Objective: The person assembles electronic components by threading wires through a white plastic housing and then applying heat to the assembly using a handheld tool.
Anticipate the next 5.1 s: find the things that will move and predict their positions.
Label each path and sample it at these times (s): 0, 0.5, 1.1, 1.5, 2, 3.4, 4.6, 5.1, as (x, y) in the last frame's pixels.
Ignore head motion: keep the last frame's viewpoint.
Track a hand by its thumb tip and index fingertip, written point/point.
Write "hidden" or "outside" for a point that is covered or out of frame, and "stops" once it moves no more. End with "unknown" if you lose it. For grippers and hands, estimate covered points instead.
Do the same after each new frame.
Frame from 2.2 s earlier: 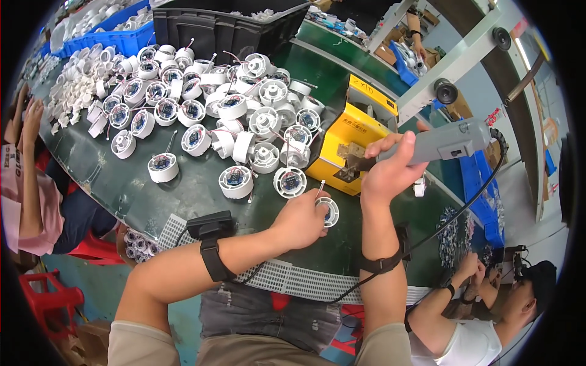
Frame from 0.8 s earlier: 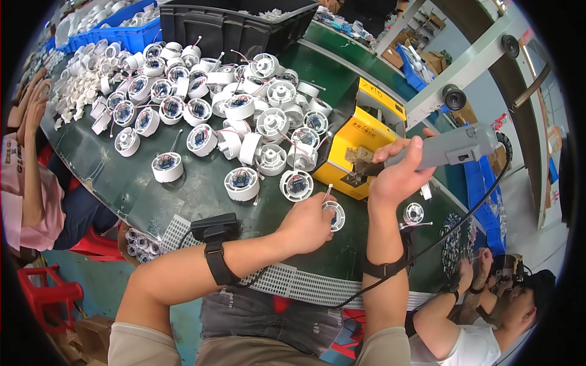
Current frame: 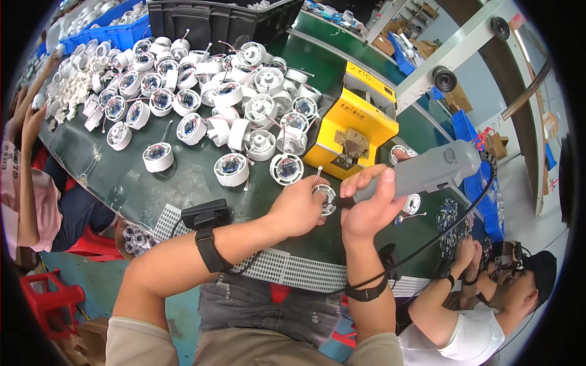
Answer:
gray electric screwdriver: (423, 173) (410, 172) (357, 117) stops
white round housing with wires: (322, 199) (317, 195) (252, 112) (251, 144) stops
white round housing with wires: (411, 203) (411, 203) (403, 200) (347, 238) (341, 229) (333, 222) (340, 226) (342, 224)
left hand: (324, 193)/(325, 192) (322, 190)/(325, 186) (270, 112)/(265, 92) (354, 237)/(359, 230) (348, 213)/(351, 210) (337, 199)/(347, 200) (346, 218)/(360, 199) (350, 228)/(358, 206)
right hand: (388, 168)/(392, 149) (367, 174)/(376, 154) (393, 206)/(412, 194) (352, 254)/(379, 225) (356, 236)/(354, 240) (344, 232)/(345, 237) (343, 232)/(348, 225) (353, 219)/(358, 212)

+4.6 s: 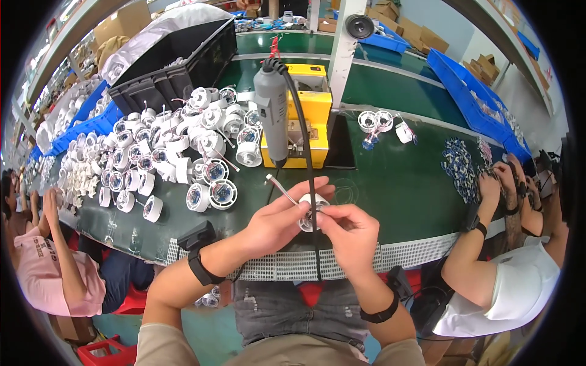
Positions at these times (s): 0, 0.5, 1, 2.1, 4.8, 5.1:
gray electric screwdriver: (272, 114) (272, 114) (348, 79) (338, 121) (261, 115) (261, 115)
white round housing with wires: (312, 212) (319, 210) (306, 199) (302, 195) hidden hidden
white round housing with wires: (404, 133) (404, 133) (404, 133) hidden (315, 206) (313, 209)
left hand: (307, 203)/(326, 180) (323, 211)/(331, 188) (304, 195)/(308, 189) (301, 190)/(302, 185) (303, 182)/(327, 197) (302, 180)/(325, 196)
right hand: (317, 217)/(321, 209) (329, 202)/(332, 194) (323, 91)/(338, 70) (329, 129)/(335, 106) (325, 217)/(327, 223) (319, 222)/(324, 223)

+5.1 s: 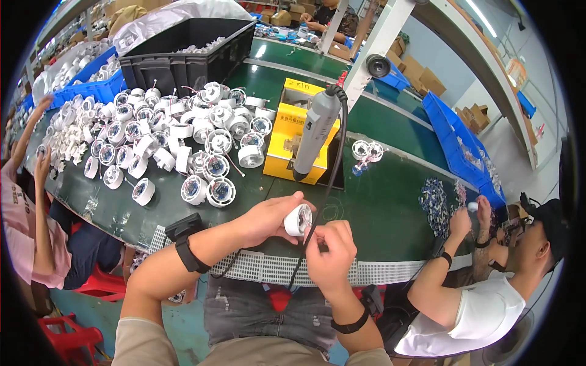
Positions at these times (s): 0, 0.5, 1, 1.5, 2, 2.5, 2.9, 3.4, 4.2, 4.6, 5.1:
gray electric screwdriver: (317, 133) (317, 133) (317, 133) (317, 133) (317, 133) (352, 104) (348, 105) (347, 149) (341, 162) (274, 123) (274, 123)
white round housing with wires: (299, 221) (303, 215) (309, 218) (309, 216) (296, 212) (291, 209) (291, 207) (288, 205) (264, 189) hidden hidden
white round housing with wires: hidden hidden hidden hidden (387, 163) (387, 163) (387, 163) (387, 163) (387, 163) (394, 168) (311, 216)
left hand: (298, 192)/(314, 210) (302, 197)/(316, 198) (306, 208)/(323, 202) (306, 208)/(322, 195) (299, 212)/(304, 199) (293, 204)/(298, 196) (291, 204)/(297, 196) (289, 201)/(297, 195) (262, 186)/(257, 165) (251, 171)/(243, 165) (308, 232)/(321, 202)
right hand: (308, 232)/(313, 234) (331, 229)/(333, 220) (317, 223)/(320, 214) (315, 221)/(322, 215) (302, 176)/(327, 151) (338, 114)/(359, 96) (331, 114)/(348, 100) (320, 161)/(336, 139) (349, 167)/(348, 145) (386, 170)/(399, 165) (330, 226)/(326, 215)

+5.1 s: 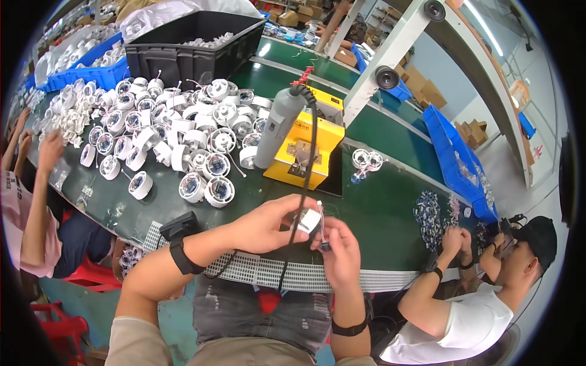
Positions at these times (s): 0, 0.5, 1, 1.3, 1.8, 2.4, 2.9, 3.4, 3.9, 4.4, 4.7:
gray electric screwdriver: (279, 126) (279, 126) (279, 126) (279, 126) (279, 126) (279, 126) (359, 136) (377, 122) (372, 116) (380, 161) (369, 170)
white round housing with wires: (309, 221) (299, 229) (300, 227) (301, 219) (310, 224) (308, 232) (295, 216) (292, 217) (291, 216) (289, 211) (288, 211)
left hand: (306, 238)/(320, 209) (301, 209)/(314, 215) (302, 210)/(316, 211) (300, 208)/(316, 205) (304, 220)/(321, 202) (316, 237)/(323, 207) (294, 211)/(299, 205) (293, 211)/(293, 205) (291, 210)/(292, 205) stops
right hand: (327, 234)/(324, 222) (321, 241)/(318, 240) (318, 230)/(317, 238) (320, 230)/(328, 227) (321, 231)/(321, 220) (310, 237)/(317, 216) (318, 144)/(351, 119) (343, 121)/(359, 109) (340, 117)/(355, 104) (343, 161)/(355, 141) (331, 173)/(345, 152)

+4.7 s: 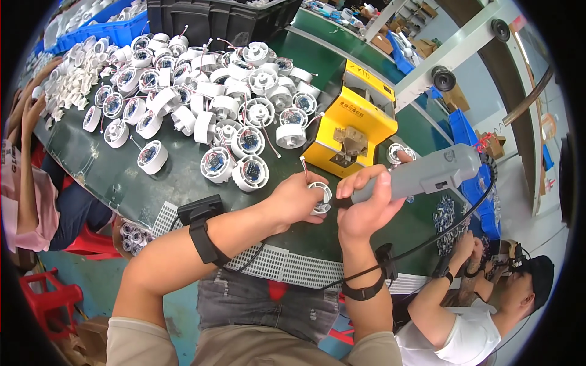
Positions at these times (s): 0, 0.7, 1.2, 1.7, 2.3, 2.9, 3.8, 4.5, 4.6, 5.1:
gray electric screwdriver: (423, 175) (402, 174) (388, 149) (388, 149) (388, 149) (388, 149) (388, 149) (435, 139) (442, 134) (435, 121)
white round housing with wires: hidden hidden (410, 180) (350, 229) (337, 227) (338, 226) (346, 225) (324, 205) stops
left hand: (324, 194)/(326, 189) (322, 192)/(325, 188) (276, 148)/(267, 137) (335, 246)/(369, 232) (342, 210)/(351, 213) (342, 209)/(352, 212) (350, 226)/(364, 200) (327, 200)/(330, 193) stops
right hand: (387, 172)/(400, 149) (368, 178)/(377, 153) (402, 180)/(418, 177) (364, 230)/(356, 214) (347, 241)/(353, 245) (352, 234)/(360, 228) (351, 225)/(366, 212) (389, 130)/(408, 114) (407, 123)/(419, 108) (402, 114)/(411, 105)

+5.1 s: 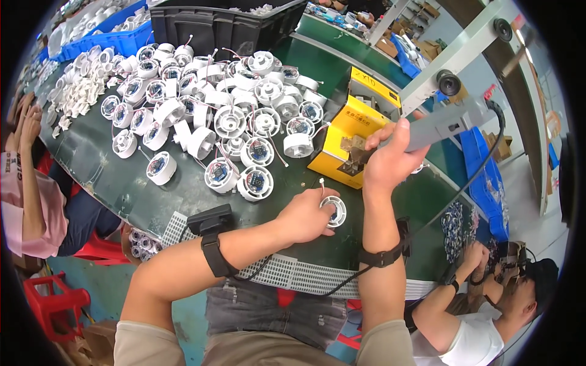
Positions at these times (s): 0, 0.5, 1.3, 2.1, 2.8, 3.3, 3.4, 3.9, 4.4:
gray electric screwdriver: (438, 126) (432, 180) (414, 183) (379, 136) (379, 136) (379, 136) (379, 136) (379, 136) (411, 139)
white round housing with wires: (332, 211) (330, 206) (300, 169) (244, 125) stops
white round housing with wires: hidden hidden (438, 185) (355, 233) (339, 231) (349, 229) (352, 233) (355, 231) (329, 213)
left hand: (333, 207)/(336, 199) (332, 200)/(335, 197) (302, 176)/(305, 155) (352, 228)/(360, 216) (347, 203)/(352, 221) (351, 212)/(362, 213) (351, 215)/(364, 214) (358, 226)/(368, 206) (333, 212)/(332, 199)
right hand: (405, 121)/(414, 110) (396, 175)/(408, 152) (417, 199)/(404, 158) (346, 244)/(362, 221) (344, 238)/(346, 241) (356, 237)/(357, 231) (356, 236)/(358, 226) (353, 232)/(366, 219) (367, 154)/(400, 126)

